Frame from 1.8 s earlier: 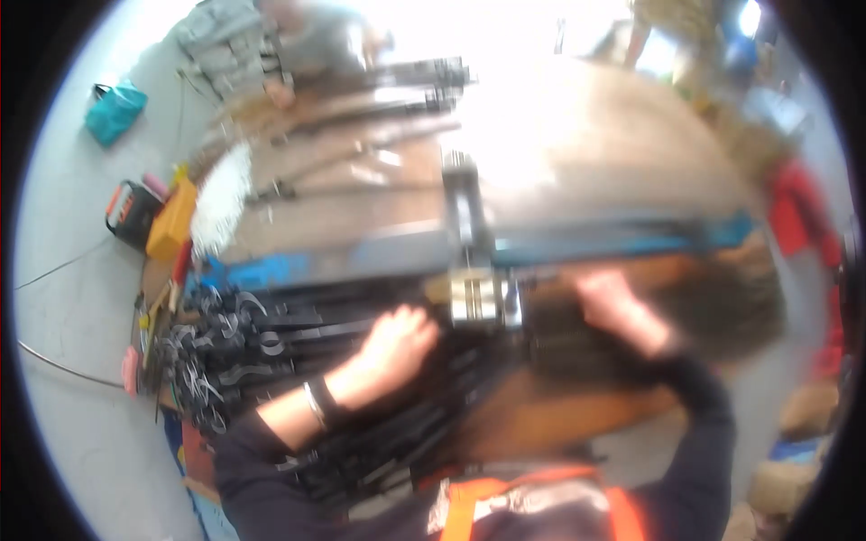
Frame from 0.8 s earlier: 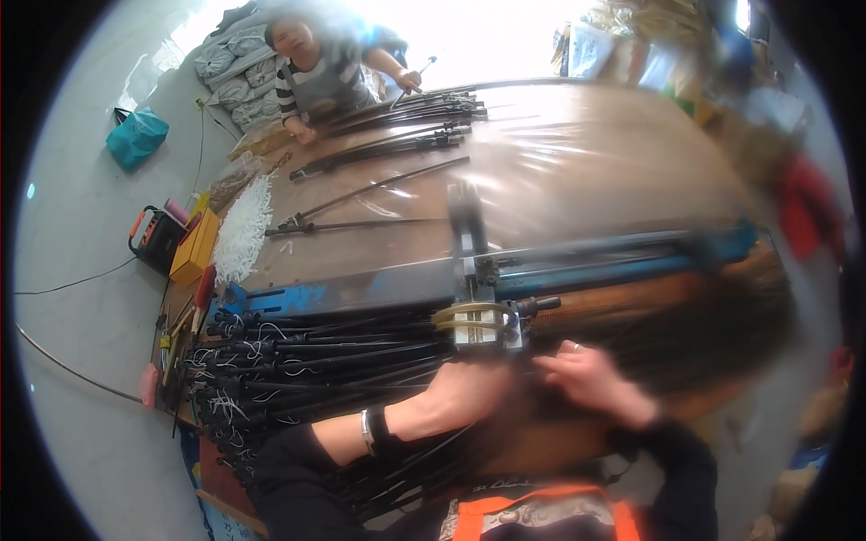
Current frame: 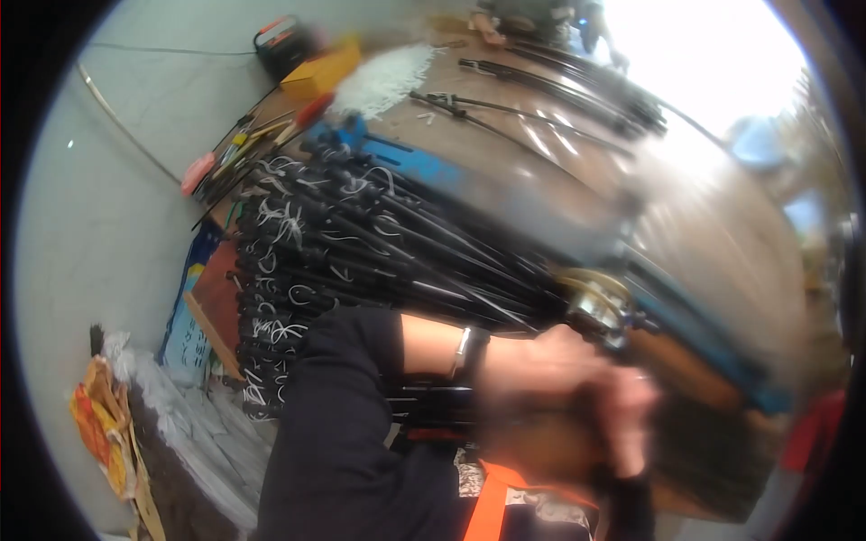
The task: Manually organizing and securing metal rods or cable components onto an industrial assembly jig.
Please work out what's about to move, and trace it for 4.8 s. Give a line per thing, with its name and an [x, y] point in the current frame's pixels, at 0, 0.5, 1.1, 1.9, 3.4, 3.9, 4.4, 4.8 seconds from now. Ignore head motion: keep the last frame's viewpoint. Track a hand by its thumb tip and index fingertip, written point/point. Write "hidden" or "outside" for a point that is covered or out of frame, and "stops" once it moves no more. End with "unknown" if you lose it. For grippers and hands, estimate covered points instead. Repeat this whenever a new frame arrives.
black umbrella shaft: hidden hidden hidden [425, 219] [644, 289] [679, 306] [598, 214] [520, 210]
long thin coil spring: hidden hidden hidden hidden [703, 357] [716, 387] [708, 360] [686, 346]
left hand: [578, 377]/[582, 368] [551, 349]/[562, 343] [529, 331]/[554, 325] [322, 168]/[303, 159] [639, 284]/[666, 284] [677, 317]/[697, 317] [645, 280]/[670, 284] [613, 289]/[639, 288]
right hand: [605, 377]/[610, 369] [599, 365]/[608, 363] [598, 353]/[606, 354] [618, 348]/[621, 349] [694, 356]/[710, 344] [729, 387]/[738, 384] [702, 377]/[718, 358] [682, 350]/[685, 336]

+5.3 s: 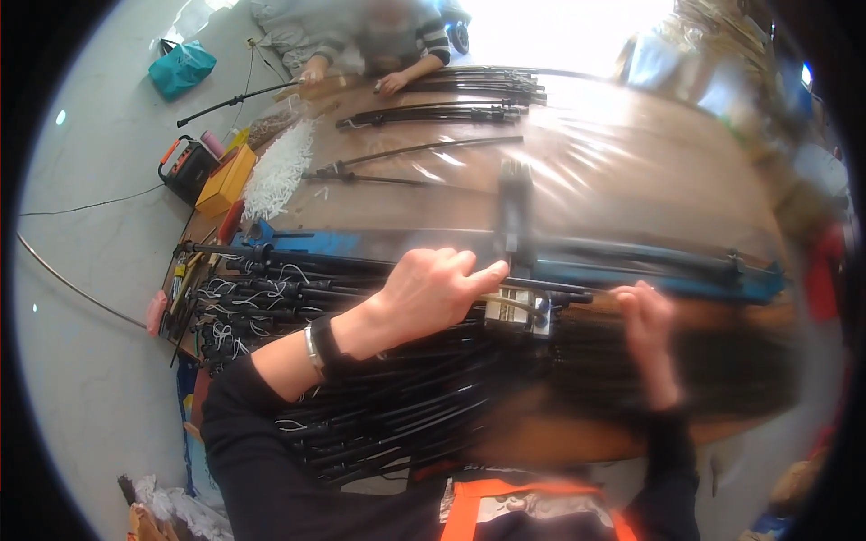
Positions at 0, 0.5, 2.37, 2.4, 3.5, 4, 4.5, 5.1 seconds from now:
black umbrella shaft: [376, 266] [378, 278] [298, 193] [294, 199] [304, 230] [380, 230] stops
long thin coil spring: [633, 295] [630, 305] [461, 90] [450, 88] [453, 152] [612, 242] [618, 251] [535, 233]
metal jig slider block: [724, 270] [724, 270] [724, 270] [724, 270] [724, 270] [710, 265] [697, 260] [721, 257]
left hand: [478, 280]/[500, 267] [486, 296]/[503, 280] [318, 190]/[322, 166] [312, 196]/[316, 173] [320, 232]/[323, 211] [455, 232]/[465, 226] [475, 235]/[462, 236] [462, 228]/[455, 231]
right hand: [616, 297]/[616, 293] [627, 305]/[622, 313] [533, 220]/[529, 217] [519, 213]/[515, 210] [462, 227]/[458, 222] [686, 245]/[683, 244] [684, 248]/[684, 243] [601, 303]/[595, 288]

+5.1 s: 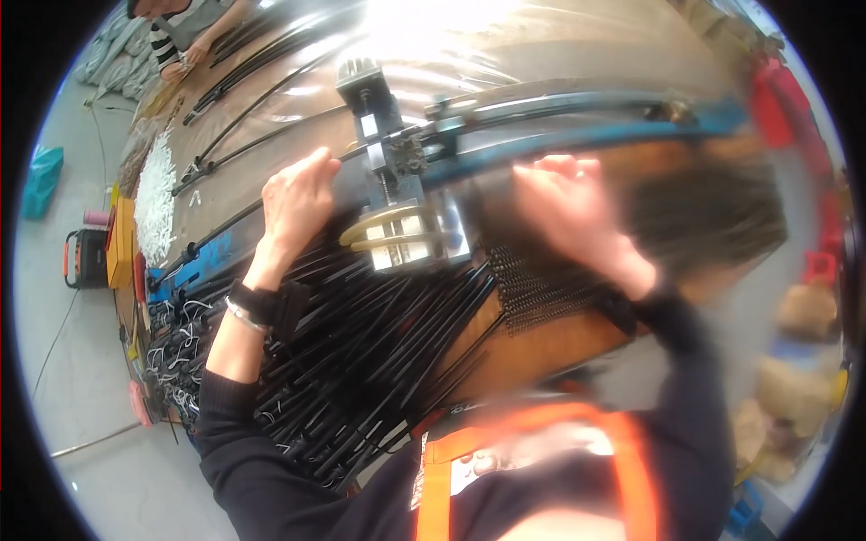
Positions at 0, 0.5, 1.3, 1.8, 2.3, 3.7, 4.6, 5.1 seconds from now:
black umbrella shaft: [257, 206] [270, 193] [249, 137] stops
black umbrella shaft: hidden hidden [338, 299] [361, 329] [411, 306] [277, 236] [158, 202] [169, 276]
long thin coil spring: hidden hidden [580, 198] [570, 239] [621, 230] [564, 177] [286, 6] [213, 74]
left hand: [330, 162]/[325, 168] [330, 159]/[323, 162] [397, 273]/[397, 264] [363, 336]/[371, 317] [414, 315]/[435, 289] [328, 217]/[352, 187] [165, 197]/[159, 189] [172, 274]/[168, 264]
right hand: [538, 191]/[525, 174] [504, 183]/[496, 171] [535, 200]/[539, 196] [493, 269]/[480, 256] [509, 280]/[501, 252] [549, 196]/[543, 179] [491, 129]/[483, 125] [332, 142]/[327, 136]

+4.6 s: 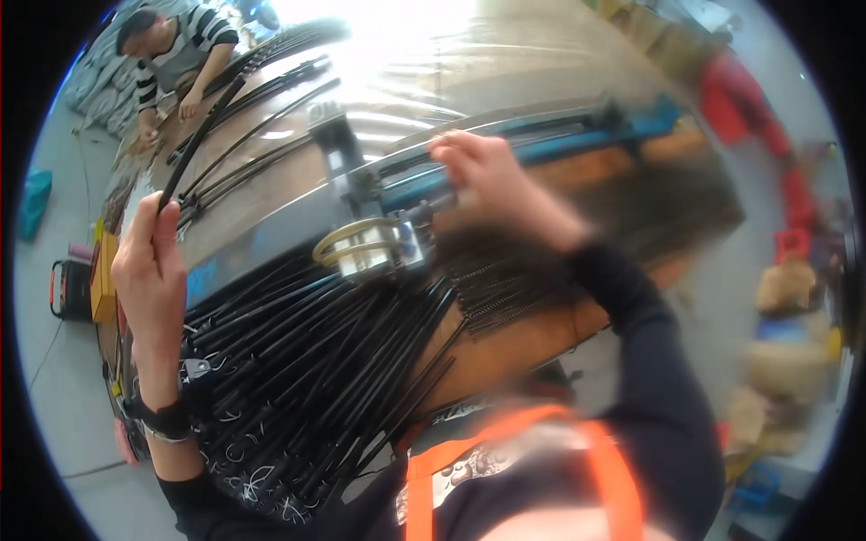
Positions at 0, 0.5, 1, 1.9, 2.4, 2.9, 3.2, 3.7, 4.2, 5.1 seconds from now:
black umbrella shaft: [160, 216] [163, 290] [202, 271] [217, 248] [235, 239] [246, 230] [253, 230] [243, 193] [236, 180] [236, 180]
black umbrella shaft: hidden hidden hidden hidden hidden hidden hidden hidden [313, 318] [349, 328]
long thin coil spring: [271, 57] [209, 112] [437, 124] [465, 135] [447, 141] [373, 165] hidden hidden hidden hidden
long thin coil spring: hidden hidden hidden hidden hidden hidden hidden hidden [527, 227] [541, 239]
metal jig slider block: [612, 119] [612, 119] [598, 117] [571, 115] [582, 122] stops
left hand: [169, 208]/[163, 202] [166, 286]/[161, 278] [216, 260]/[214, 247] [319, 193]/[310, 193] [310, 192]/[307, 198] [315, 189]/[307, 195] [312, 188]/[302, 194] [264, 198]/[264, 194] [344, 300]/[345, 292] [360, 335]/[368, 308]
right hand: [437, 156]/[431, 154] [305, 175]/[300, 171] [529, 105]/[523, 107] [564, 109]/[567, 105] [493, 195]/[489, 175] [448, 212]/[447, 191] [450, 224]/[445, 207] [489, 213]/[484, 209] [450, 249]/[446, 234] [461, 272]/[458, 268]

